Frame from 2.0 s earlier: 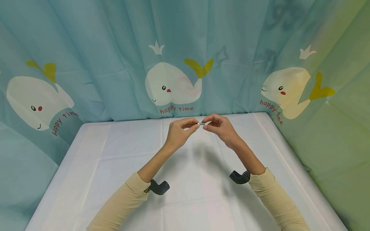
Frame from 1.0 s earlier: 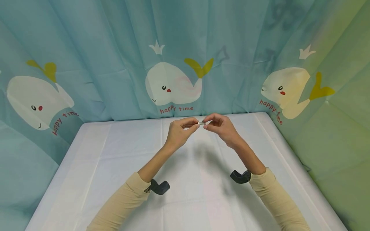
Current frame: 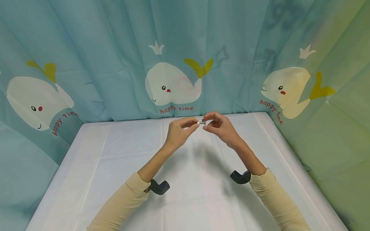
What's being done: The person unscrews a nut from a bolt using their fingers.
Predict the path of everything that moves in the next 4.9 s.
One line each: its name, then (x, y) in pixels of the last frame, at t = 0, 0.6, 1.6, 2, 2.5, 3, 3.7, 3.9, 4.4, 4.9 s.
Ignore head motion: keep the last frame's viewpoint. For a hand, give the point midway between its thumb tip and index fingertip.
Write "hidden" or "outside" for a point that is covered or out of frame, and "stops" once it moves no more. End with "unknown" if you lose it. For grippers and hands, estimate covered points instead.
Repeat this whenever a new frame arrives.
silver metal bolt: (201, 123) (200, 123) (200, 122) (201, 122) (201, 122) (201, 122) (199, 125) (196, 127) (191, 135) (188, 142)
small metal nut: (205, 123) (205, 123) (205, 123) (206, 122) (206, 122) (206, 122) (205, 125) (204, 128) (204, 136) (203, 143)
left hand: (199, 124) (199, 124) (199, 123) (199, 124) (199, 123) (199, 124) (196, 126) (194, 129) (189, 136) (186, 143)
right hand: (203, 123) (204, 121) (204, 122) (205, 123) (204, 121) (204, 123) (205, 126) (205, 130) (204, 137) (203, 144)

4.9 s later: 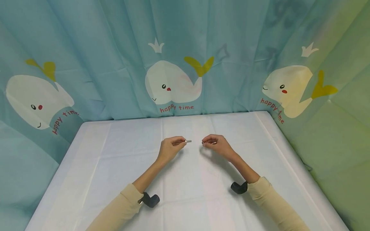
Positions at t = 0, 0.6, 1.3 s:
silver metal bolt: (188, 141) (185, 147) (185, 150)
left hand: (186, 143) (183, 149) (183, 151)

